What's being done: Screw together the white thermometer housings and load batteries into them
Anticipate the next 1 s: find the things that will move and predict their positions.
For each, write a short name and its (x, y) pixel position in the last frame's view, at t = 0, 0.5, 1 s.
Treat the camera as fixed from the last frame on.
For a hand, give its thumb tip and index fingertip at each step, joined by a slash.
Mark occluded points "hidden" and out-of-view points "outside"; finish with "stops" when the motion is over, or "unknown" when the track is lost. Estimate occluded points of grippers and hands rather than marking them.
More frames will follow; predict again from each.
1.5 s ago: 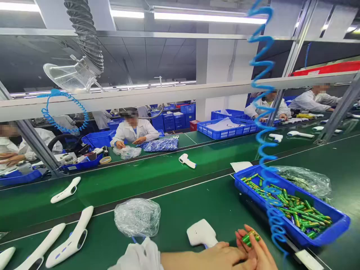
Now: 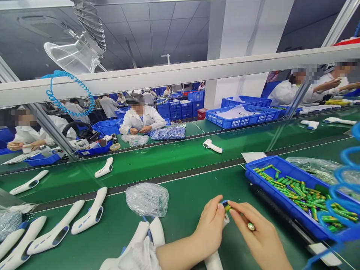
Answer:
white thermometer housing: (216, 244) (216, 233) (217, 237)
pair of green and gold batteries: (241, 217) (233, 212) (233, 221)
left hand: (220, 201)/(221, 196) (215, 197)/(219, 196) (216, 202)/(214, 195)
right hand: (234, 210)/(230, 202) (237, 217)/(233, 214) (233, 220)/(235, 221)

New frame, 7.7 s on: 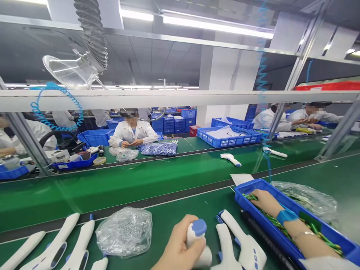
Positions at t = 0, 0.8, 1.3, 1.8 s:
white thermometer housing: (197, 245) (191, 257) (194, 258) (188, 258)
pair of green and gold batteries: (253, 197) (207, 239) (214, 245) (229, 250)
left hand: (203, 233)/(200, 227) (188, 228)/(198, 235) (193, 240)/(199, 239) (184, 232)/(191, 235)
right hand: (248, 197)/(250, 198) (196, 233)/(197, 236) (196, 236)/(198, 242) (213, 233)/(210, 233)

